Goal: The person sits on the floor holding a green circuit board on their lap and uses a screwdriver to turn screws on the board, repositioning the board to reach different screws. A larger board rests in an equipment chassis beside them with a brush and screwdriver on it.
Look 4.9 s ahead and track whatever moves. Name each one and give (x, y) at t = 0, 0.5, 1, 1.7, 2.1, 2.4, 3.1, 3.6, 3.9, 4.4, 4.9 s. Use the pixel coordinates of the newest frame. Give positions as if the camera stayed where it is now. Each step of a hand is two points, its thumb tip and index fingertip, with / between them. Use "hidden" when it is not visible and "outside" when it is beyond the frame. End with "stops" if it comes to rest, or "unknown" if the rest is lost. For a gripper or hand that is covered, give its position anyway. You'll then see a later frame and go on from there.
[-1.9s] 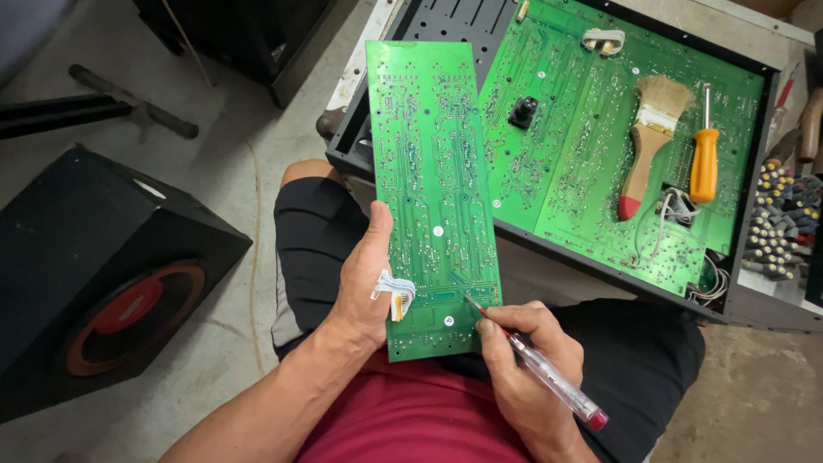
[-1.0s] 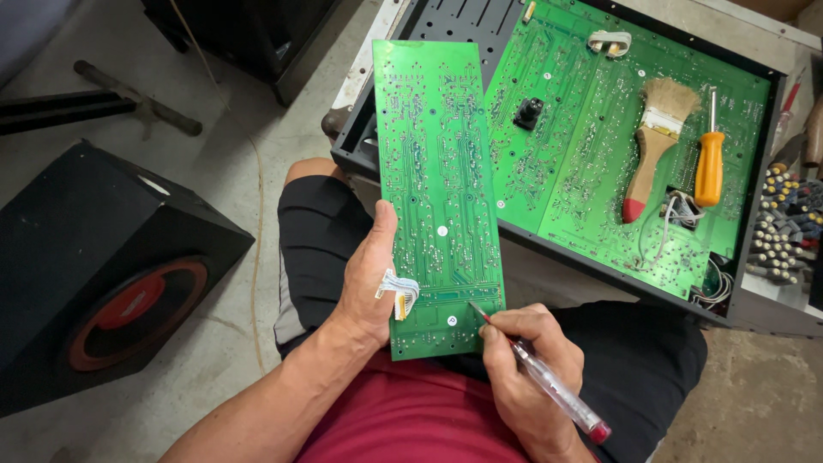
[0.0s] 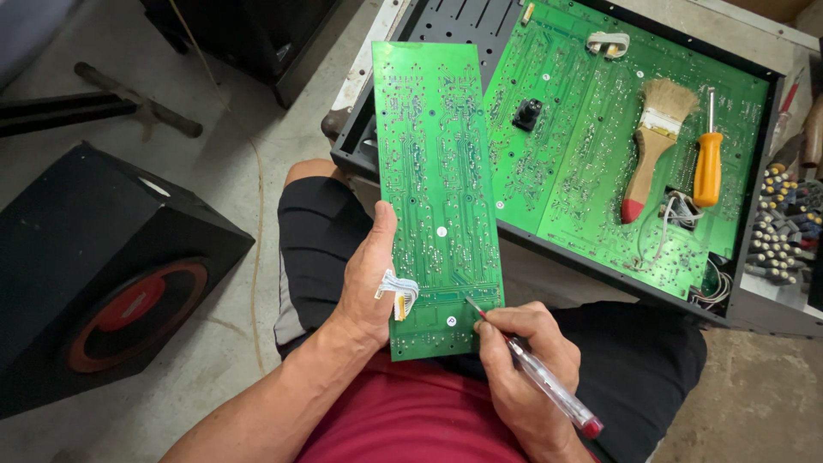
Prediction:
clear and red tester screwdriver: (535, 367) (530, 367) (557, 363) (557, 363) (559, 389) (556, 387) (547, 392) (544, 392) (537, 387) (511, 384) (497, 374)
right hand: (483, 323)/(492, 318) (478, 320)/(487, 317) (507, 324)/(513, 319) (510, 328)/(516, 317) (510, 348)/(524, 335) (507, 344)/(519, 339) (494, 352)/(508, 352) (491, 350)/(504, 350) (490, 345)/(503, 344) (473, 359)/(478, 341) (456, 354)/(462, 331)

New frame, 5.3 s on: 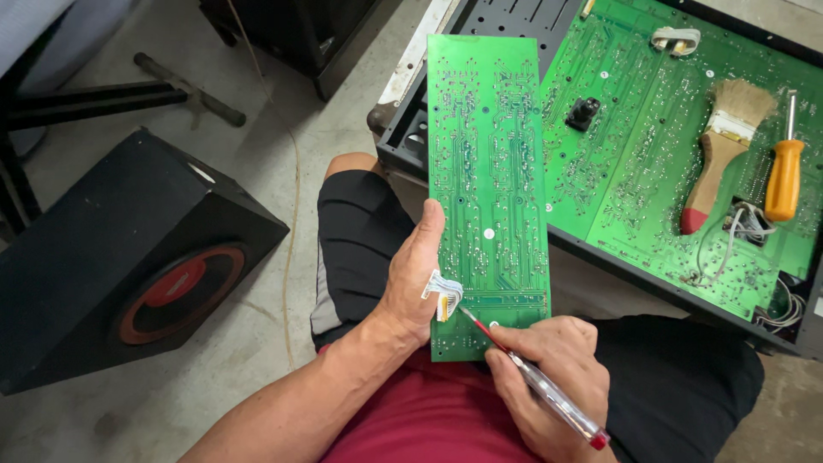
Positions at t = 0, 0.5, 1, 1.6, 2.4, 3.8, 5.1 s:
clear and red tester screwdriver: (532, 377) (547, 396) (546, 396) (527, 385) (541, 375) (569, 354) (563, 366)
left hand: (426, 205)/(481, 200) (426, 203)/(483, 202) (427, 204)/(483, 201) (421, 202)/(483, 200) (424, 200)/(484, 199) (431, 216)/(488, 221) (419, 263)/(485, 266)
right hand: (492, 352)/(500, 332) (502, 366)/(507, 354) (499, 363)/(505, 352) (484, 359)/(492, 343) (494, 344)/(500, 329) (543, 340)/(539, 316) (536, 355)/(543, 334)

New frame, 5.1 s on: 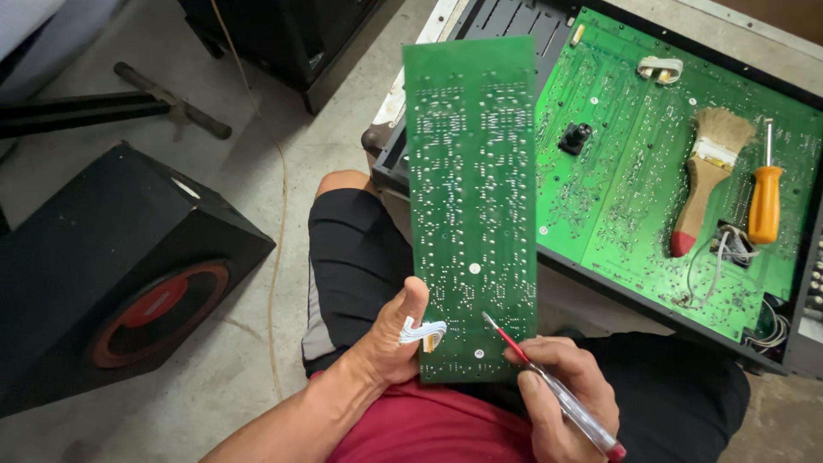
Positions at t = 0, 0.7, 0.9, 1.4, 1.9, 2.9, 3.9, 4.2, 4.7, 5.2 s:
long green circuit board: (473, 225) (498, 236) stops
clear and red tester screwdriver: (553, 385) (566, 391) (573, 385) (566, 385) (551, 394) (531, 364) (520, 331) stops
left hand: (410, 282)/(475, 283) (418, 264)/(493, 280) (414, 260)/(493, 276) (419, 281)/(474, 287) (427, 278)/(485, 292) (436, 277)/(485, 290) stops
right hand: (526, 373)/(533, 352) (537, 375)/(545, 353) (544, 366)/(556, 347) (535, 363)/(554, 351) (525, 372)/(543, 361) (510, 346)/(523, 323) (500, 321)/(511, 291) stops

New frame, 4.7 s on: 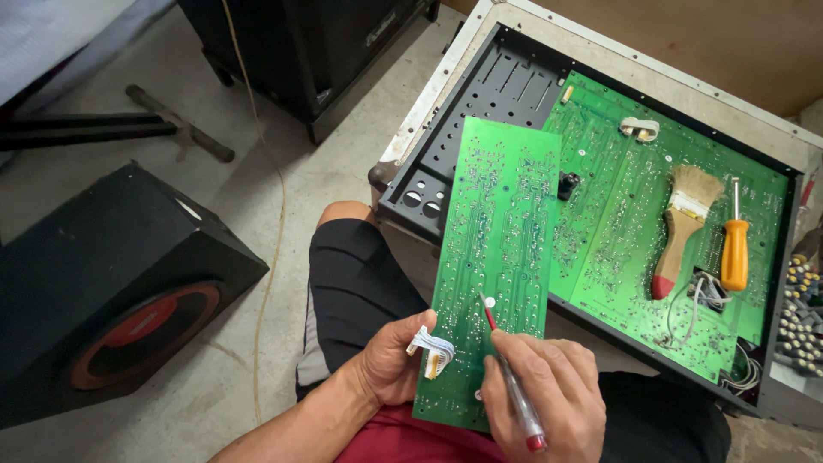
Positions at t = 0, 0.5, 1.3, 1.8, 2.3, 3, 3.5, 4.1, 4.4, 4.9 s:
clear and red tester screwdriver: (508, 370) (511, 367) (511, 370) (511, 368) (509, 365) (512, 366) (524, 368) (515, 367) (517, 359) (542, 374)
right hand: (489, 360)/(499, 331) (493, 357)/(501, 329) (495, 355)/(505, 331) (493, 355)/(500, 329) (492, 356)/(500, 328) (495, 354)/(502, 326) (502, 353)/(510, 330) (501, 357)/(507, 331) (499, 347)/(509, 324) (528, 363)/(542, 343)

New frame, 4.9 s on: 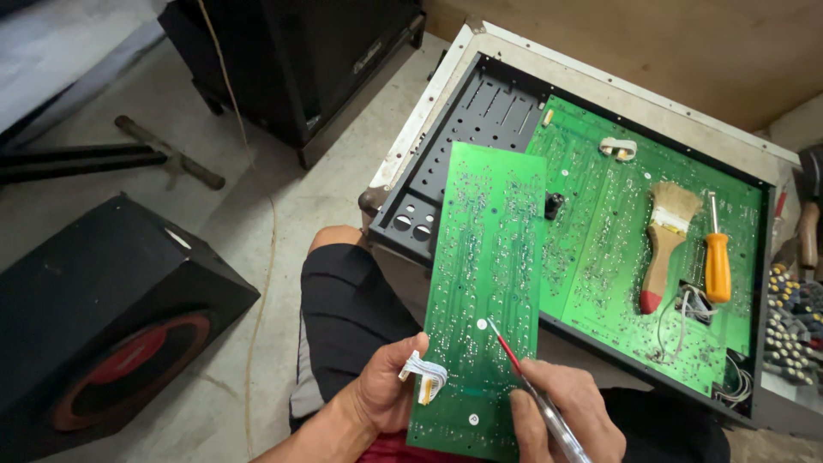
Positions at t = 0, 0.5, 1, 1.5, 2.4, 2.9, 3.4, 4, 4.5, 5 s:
clear and red tester screwdriver: (536, 395) (528, 397) (539, 380) (551, 370) (553, 363) (555, 362) (548, 363) (544, 363) (547, 359) (549, 355)
left hand: (423, 333)/(474, 350) (424, 331)/(473, 346) (412, 309)/(482, 330) stops
right hand: (522, 383)/(535, 362) (511, 385)/(521, 359) (522, 382)/(522, 357) (532, 373)/(536, 353) (534, 361)/(539, 344) (536, 361)/(539, 345) (531, 362)/(536, 345) (527, 363)/(533, 345) (531, 359)/(539, 340) (530, 351)/(540, 333)

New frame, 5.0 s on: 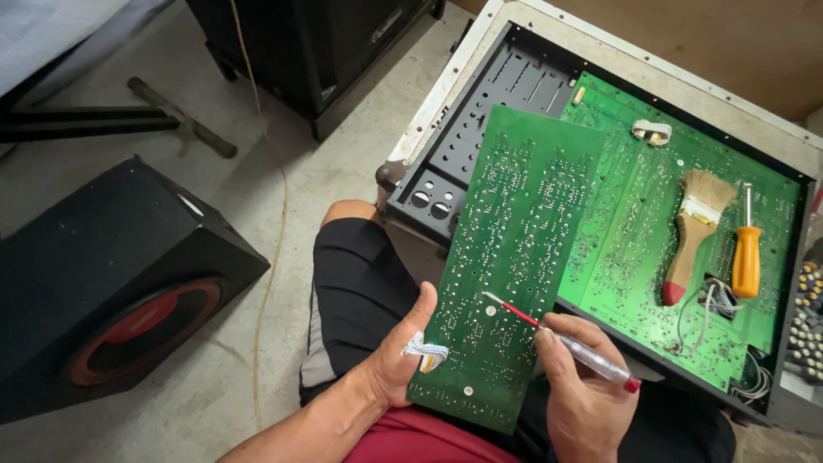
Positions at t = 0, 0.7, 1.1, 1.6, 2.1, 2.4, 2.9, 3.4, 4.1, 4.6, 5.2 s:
clear and red tester screwdriver: (561, 340) (495, 379) (492, 379) (487, 377) (484, 376) (514, 385) (529, 405) (524, 393) (525, 397) (550, 386) (557, 402)
right hand: (541, 335)/(553, 317) (475, 354)/(486, 341) (472, 352)/(481, 342) (466, 348)/(478, 340) (465, 348)/(475, 338) (491, 353)/(510, 348) (506, 375)/(526, 366) (502, 360)/(519, 355) (503, 358)/(520, 355) (527, 353)/(553, 347) (537, 386)/(553, 372)

